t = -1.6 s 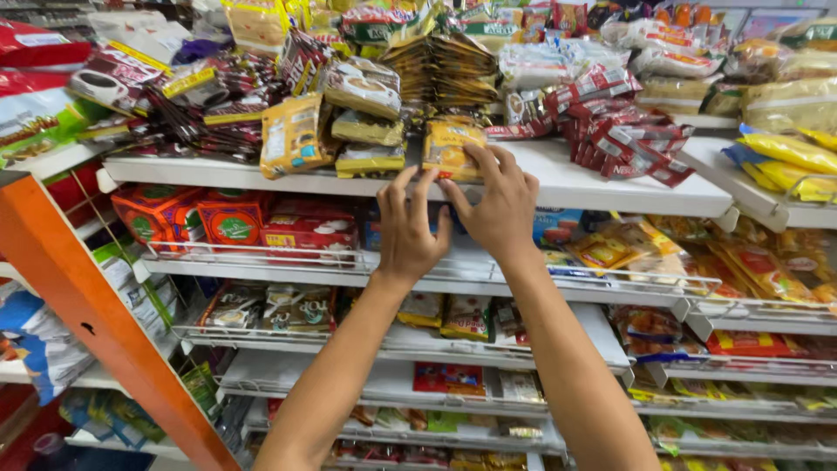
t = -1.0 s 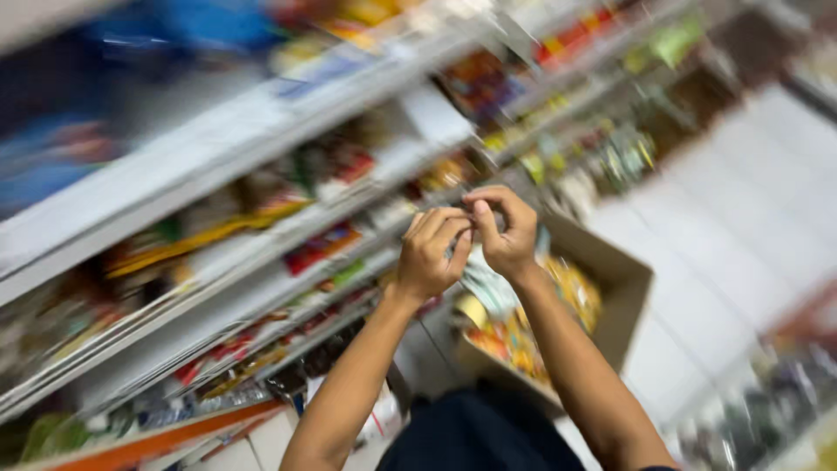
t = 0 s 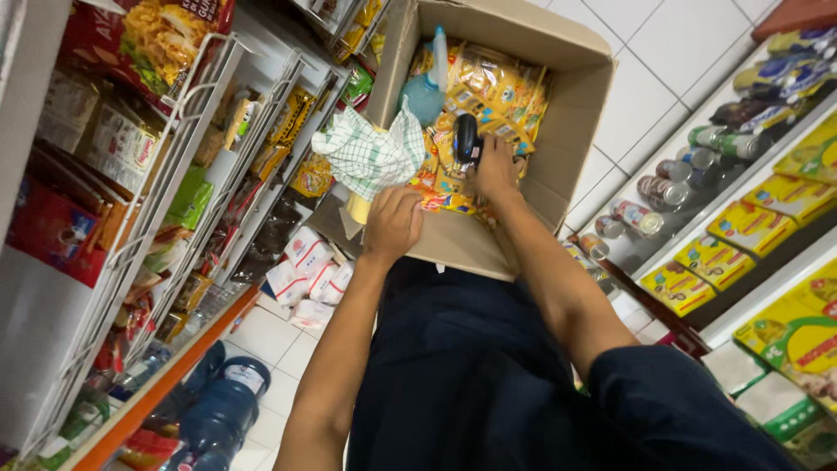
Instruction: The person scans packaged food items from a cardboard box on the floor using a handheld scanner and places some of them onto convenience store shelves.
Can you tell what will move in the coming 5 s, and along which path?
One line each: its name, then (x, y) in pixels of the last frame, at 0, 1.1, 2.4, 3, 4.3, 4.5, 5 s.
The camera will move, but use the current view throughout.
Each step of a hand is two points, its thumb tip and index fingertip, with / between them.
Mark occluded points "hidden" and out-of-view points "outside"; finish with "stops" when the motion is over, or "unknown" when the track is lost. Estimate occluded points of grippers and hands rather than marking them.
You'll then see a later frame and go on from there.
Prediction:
black handheld barcode scanner: (467, 141) (494, 149) (439, 200) (334, 323) (309, 293) (300, 299) (291, 305)
gold and black ABC coffee sachets: (451, 157) (456, 170) (393, 200) (293, 230) (302, 307) (294, 308) (243, 298)
left hand: (418, 206)/(418, 197) (431, 195)/(421, 175) (368, 246)/(366, 219) (276, 285)/(279, 269) (253, 367)/(240, 370) (228, 371)/(198, 352) (211, 347)/(203, 332)
right hand: (469, 169)/(484, 135) (476, 164)/(477, 154) (416, 232)/(422, 211) (335, 351)/(332, 330) (297, 321)/(296, 297) (287, 337)/(283, 309) (282, 338)/(287, 321)

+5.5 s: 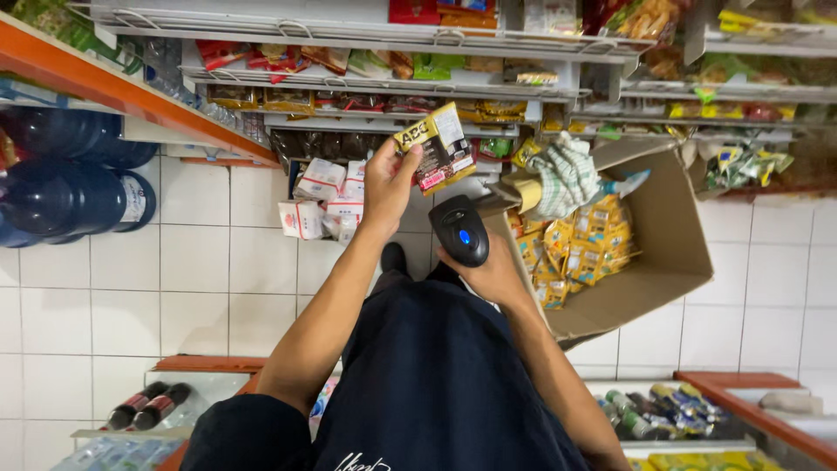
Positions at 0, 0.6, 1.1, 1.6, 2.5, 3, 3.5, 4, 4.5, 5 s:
black handheld barcode scanner: (460, 232) (577, 159) outside outside hidden hidden hidden (722, 156) (610, 275) (608, 290)
gold and black ABC coffee sachets: (435, 148) (513, 168) (498, 13) hidden hidden hidden hidden hidden hidden hidden
left hand: (416, 148)/(420, 138) (494, 170)/(508, 150) (492, 132)/outside unknown
right hand: (439, 255)/(452, 243) (564, 160)/(544, 141) (541, 29)/outside outside unknown

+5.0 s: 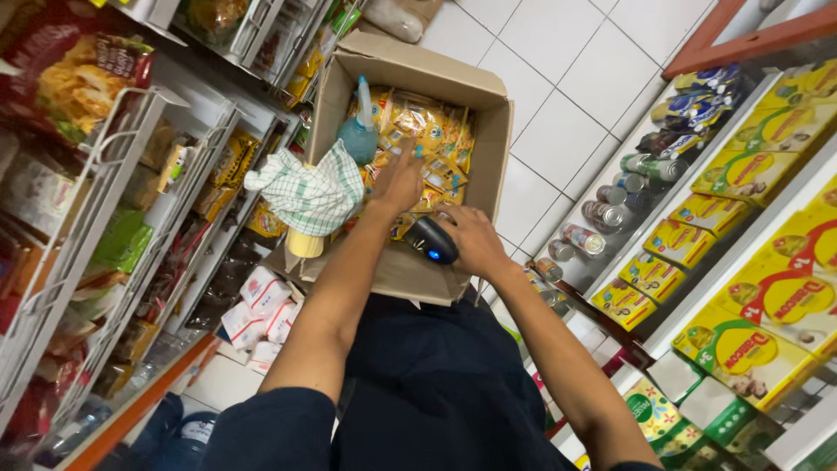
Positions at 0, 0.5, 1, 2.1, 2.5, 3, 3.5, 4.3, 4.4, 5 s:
black handheld barcode scanner: (432, 241) (436, 234) (445, 225) (457, 185) (430, 198) (402, 231) (429, 213) (359, 271) (357, 274) (384, 262)
folded strip of yellow sachets: (416, 183) (422, 182) (426, 181) (392, 223) (389, 224) (358, 259) (369, 243) (346, 192) stops
left hand: (416, 181)/(420, 165) (424, 160)/(424, 151) (424, 175)/(420, 171) (365, 222)/(354, 203) (352, 212)/(363, 199) (340, 239)/(359, 219) (353, 245)/(354, 228) (331, 225)/(349, 206) stops
right hand: (442, 259)/(429, 221) (446, 246)/(435, 213) (445, 238)/(445, 199) (428, 209)/(433, 185) (402, 230)/(412, 200) (374, 254)/(385, 234) (402, 235)/(412, 217) (338, 300)/(348, 284) (335, 303)/(347, 286) (357, 283)/(368, 276)

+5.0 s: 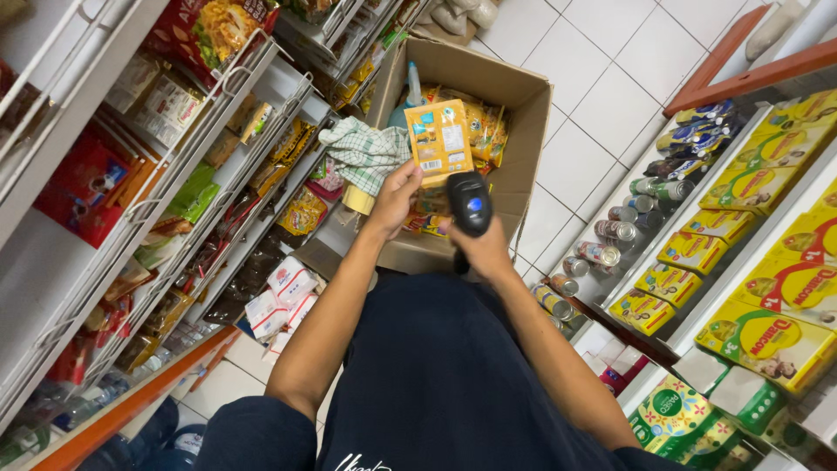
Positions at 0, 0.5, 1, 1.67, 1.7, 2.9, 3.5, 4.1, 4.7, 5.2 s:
black handheld barcode scanner: (469, 207) (509, 186) (494, 194) (476, 213) (484, 210) (509, 194) (534, 155) (468, 208) (472, 210) (527, 195)
folded strip of yellow sachets: (439, 141) (460, 182) (440, 164) (452, 159) (453, 161) (454, 192) (466, 157) (447, 142) (446, 135) (458, 125)
left hand: (420, 167)/(436, 157) (426, 162)/(444, 163) (428, 172)/(436, 172) (436, 178)/(441, 166) (437, 178)/(441, 166) (450, 179)/(438, 182) (449, 190)/(452, 178) (444, 176)/(443, 167) (440, 170)/(443, 160) (446, 131)/(451, 117)
right hand: (443, 224)/(451, 221) (475, 197)/(487, 182) (465, 208)/(473, 205) (449, 232)/(458, 232) (455, 227)/(464, 228) (468, 206)/(482, 190) (496, 165)/(506, 161) (442, 223)/(448, 224) (444, 225)/(449, 222) (484, 205)/(495, 203)

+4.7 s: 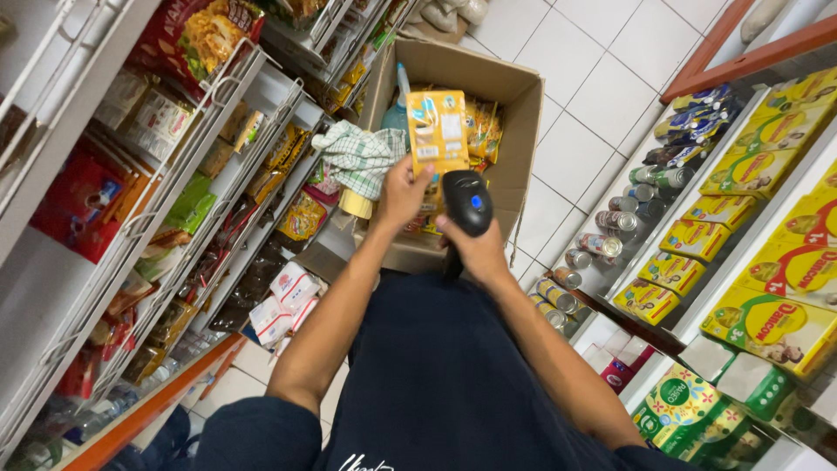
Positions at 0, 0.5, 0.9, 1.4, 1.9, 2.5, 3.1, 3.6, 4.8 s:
black handheld barcode scanner: (467, 205) (522, 188) (530, 174) (470, 219) (467, 225) (533, 189) (523, 178) (505, 184) (487, 187)
folded strip of yellow sachets: (438, 131) (449, 120) (469, 164) (446, 164) (448, 159) (462, 170) (456, 182) (449, 173) (432, 144)
left hand: (434, 166)/(437, 156) (437, 127)/(442, 113) (441, 155)/(456, 147) (431, 164)/(437, 155) (433, 167)/(437, 152) (448, 181)/(448, 158) (447, 193)/(440, 179) (432, 173)/(440, 166) (431, 185)/(431, 169)
right hand: (440, 222)/(445, 218) (479, 200)/(490, 197) (489, 188)/(499, 181) (445, 234)/(463, 221) (444, 242)/(457, 236) (491, 198)/(502, 190) (484, 189)/(497, 175) (467, 201)/(482, 183) (456, 202)/(469, 192)

